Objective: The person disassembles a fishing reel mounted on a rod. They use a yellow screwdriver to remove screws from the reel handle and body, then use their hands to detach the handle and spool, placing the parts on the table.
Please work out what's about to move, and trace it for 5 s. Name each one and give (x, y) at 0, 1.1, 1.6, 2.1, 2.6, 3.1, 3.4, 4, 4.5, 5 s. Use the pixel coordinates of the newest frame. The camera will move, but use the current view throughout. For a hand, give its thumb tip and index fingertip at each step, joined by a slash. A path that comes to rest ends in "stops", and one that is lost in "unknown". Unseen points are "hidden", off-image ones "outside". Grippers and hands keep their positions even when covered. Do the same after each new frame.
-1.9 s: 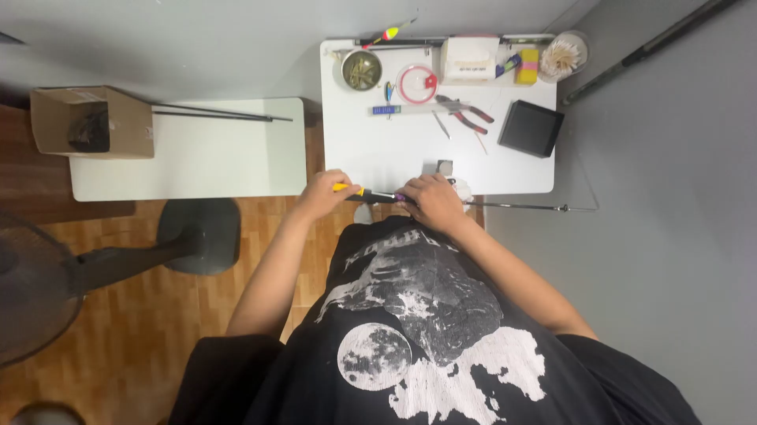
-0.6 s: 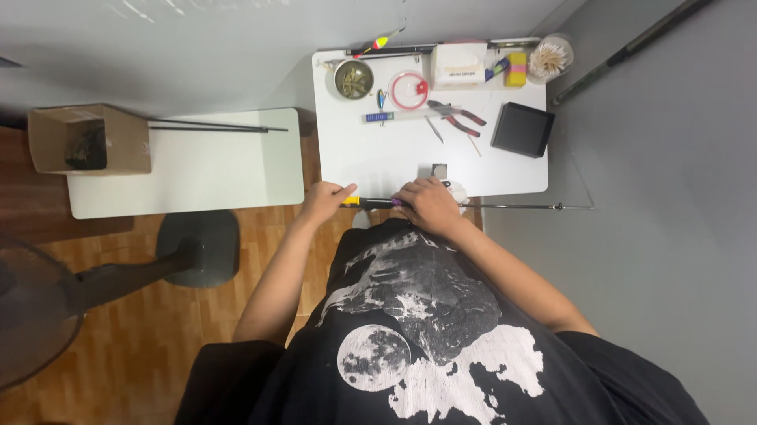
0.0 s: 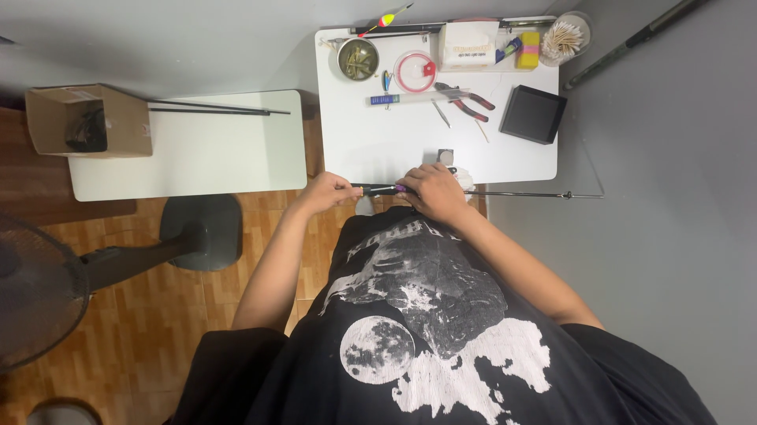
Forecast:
yellow screwdriver: (362, 189) (410, 182) (409, 181) (408, 182) (434, 175) (451, 172) (452, 173) (452, 175) (456, 176) (463, 185)
small black reel cap: hidden hidden hidden hidden hidden hidden hidden (382, 174) (419, 169) (427, 167)
purple and black fishing reel: (405, 188) hidden hidden hidden hidden (418, 183) (418, 184) (419, 186) (432, 183) (432, 183)
left hand: (361, 192)/(355, 200) (387, 176)/(396, 173) (391, 195)/(391, 186) (386, 186)/(385, 184) (402, 174)/(402, 172) (415, 184)/(414, 179) (414, 195)/(414, 172) (386, 179)/(392, 166) (414, 179)/(418, 163) (420, 174)/(424, 158)
right hand: (398, 198)/(402, 185) (405, 190)/(411, 172) (405, 185)/(412, 171) (405, 187)/(410, 173) (413, 178)/(430, 171) (422, 180)/(441, 174) (427, 179)/(444, 174) (428, 181)/(445, 176) (430, 175)/(449, 171) (436, 183)/(458, 180)

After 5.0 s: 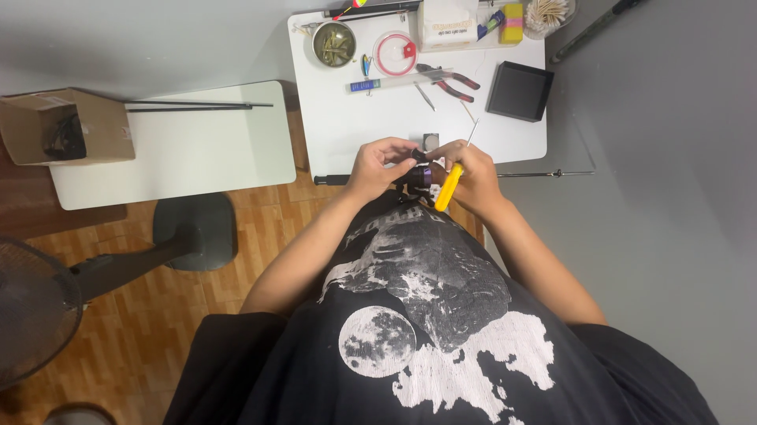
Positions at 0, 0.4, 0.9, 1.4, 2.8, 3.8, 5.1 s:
yellow screwdriver: (457, 172) (502, 130) (544, 89) (543, 78) (494, 154) (471, 166) (481, 131)
small black reel cap: (420, 156) (470, 117) hidden hidden hidden hidden hidden
left hand: (413, 163)/(416, 146) (393, 155)/(391, 133) (367, 183)/(366, 169) (362, 203)/(357, 193) (400, 184)/(400, 163) (404, 178)/(402, 157) (414, 158)/(413, 155)
right hand: (430, 172)/(452, 168) (477, 128)/(496, 125) (521, 99)/(543, 86) (520, 88)/(543, 74) (473, 149)/(486, 151) (447, 174)/(462, 165) (476, 135)/(488, 138)

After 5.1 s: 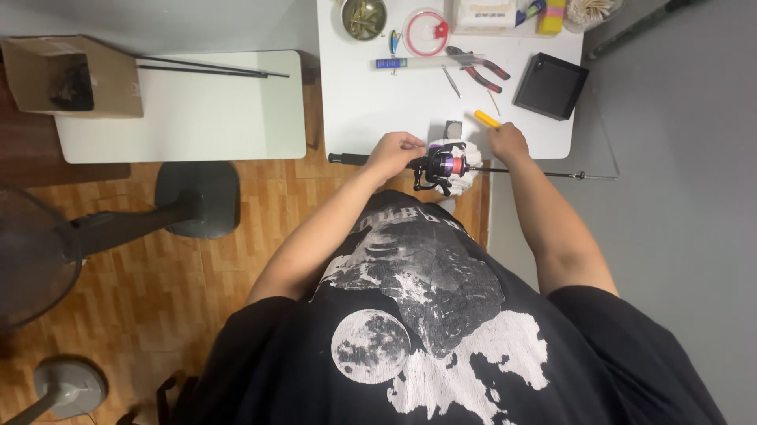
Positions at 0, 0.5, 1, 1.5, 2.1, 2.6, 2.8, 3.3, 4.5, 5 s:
yellow screwdriver: (496, 125) (520, 108) (508, 102) (510, 101) (501, 108) stops
purple and black fishing reel: (442, 164) (444, 163) (443, 166) (438, 163) (428, 165) (424, 167) (421, 168) (424, 169) stops
left hand: (425, 151)/(424, 147) (419, 148)/(425, 141) (422, 152)/(422, 147) (418, 152)/(420, 153) (410, 156)/(412, 142) (402, 157)/(407, 141) (400, 157)/(404, 140) (396, 157)/(400, 160) (410, 187)/(412, 189) (411, 190)/(411, 192)
right hand: (490, 129)/(503, 133) (512, 110)/(512, 122) (506, 107)/(508, 108) (500, 117)/(507, 102) (457, 137)/(470, 105) (425, 143)/(424, 136) (410, 156)/(415, 152) (402, 157)/(414, 154) (406, 159)/(404, 156) (414, 148)/(400, 142)

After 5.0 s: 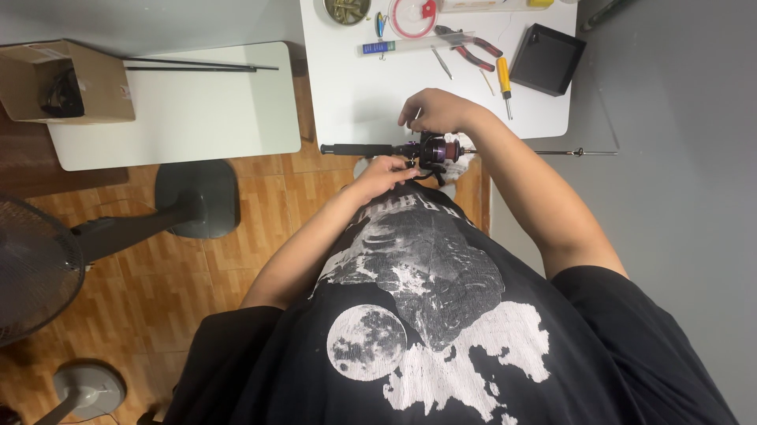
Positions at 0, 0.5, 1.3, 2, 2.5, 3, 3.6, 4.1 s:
black reel crank handle: (420, 176) (418, 181) (394, 181) (362, 98) (446, 124) (451, 97) (339, 49) (348, 31)
small handle screw: (416, 118) (417, 120) (412, 115) (423, 108) (436, 95) hidden hidden hidden
clear tube with blue label: (407, 44) (407, 44) (407, 44) (407, 44) (407, 44) (407, 44) (407, 44) (411, 26)
left hand: (417, 173)/(417, 176) (415, 181)/(405, 184) (392, 186)/(383, 185) (340, 77)/(349, 81) (420, 85)/(444, 82) (440, 88)/(452, 78) (343, 60)/(338, 62) (347, 47)/(339, 39)
right hand: (417, 129)/(403, 124) (415, 131)/(402, 126) (413, 114)/(405, 112) (426, 115)/(426, 103) (431, 113)/(446, 105) (445, 95)/(461, 80) (516, 123)/(525, 115) (527, 157)/(533, 153)

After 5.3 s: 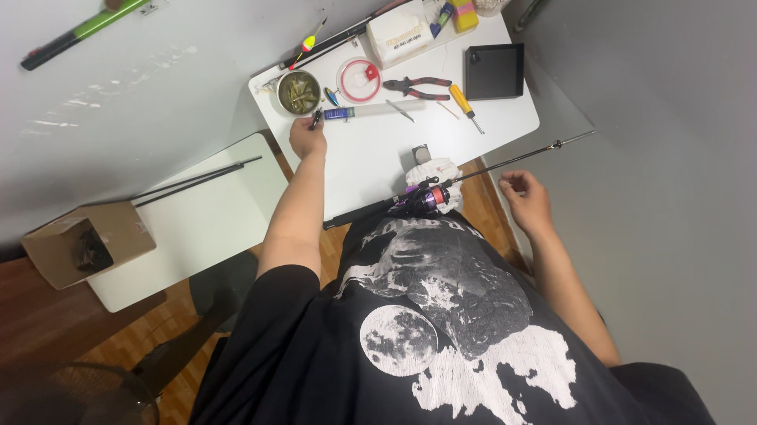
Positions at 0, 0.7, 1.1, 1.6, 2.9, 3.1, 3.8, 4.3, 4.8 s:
yellow screwdriver: (466, 107) (466, 107) (466, 107) (496, 131) (500, 138) (499, 141) (497, 165) stops
black reel crank handle: (315, 122) (356, 186) stops
clear tube with blue label: (368, 110) (404, 162) stops
purple and black fishing reel: (425, 198) (425, 198) (425, 198) (451, 223) (461, 222) (462, 223) (453, 224) (447, 219) (443, 220)
left hand: (320, 123)/(313, 122) (319, 147)/(315, 144) (386, 211)/(386, 200) (433, 240)/(430, 223) (445, 242)/(446, 216) (447, 244)/(447, 217) (466, 250)/(466, 224) (469, 242)/(463, 223) (468, 240)/(462, 222)
right hand: (502, 182)/(506, 178) (503, 175)/(506, 170) (497, 144)/(500, 137) (498, 152)/(499, 139) (485, 159)/(485, 150) (475, 157)/(475, 150) (475, 225)/(480, 229) (474, 230)/(466, 222) (467, 232)/(468, 224)

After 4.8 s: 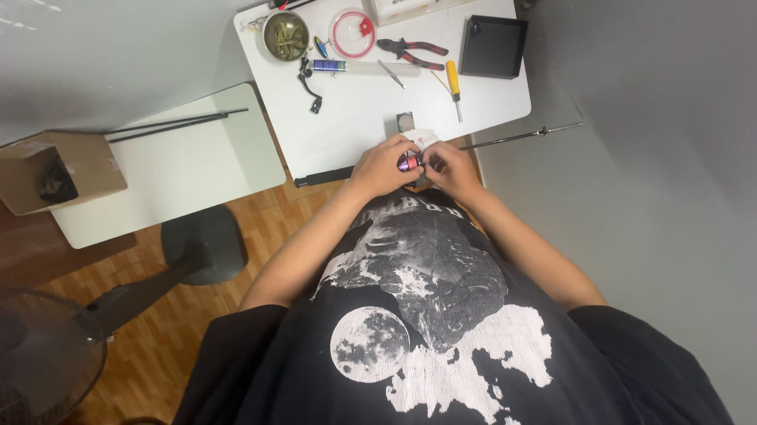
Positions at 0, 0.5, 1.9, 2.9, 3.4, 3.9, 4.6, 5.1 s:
right hand: (423, 169)/(425, 160) (425, 165)/(423, 162) (426, 170)/(429, 161) (431, 173)/(432, 161) (434, 160)/(434, 158) (436, 157)/(430, 169) (434, 166)/(434, 166) (432, 164)/(430, 163)

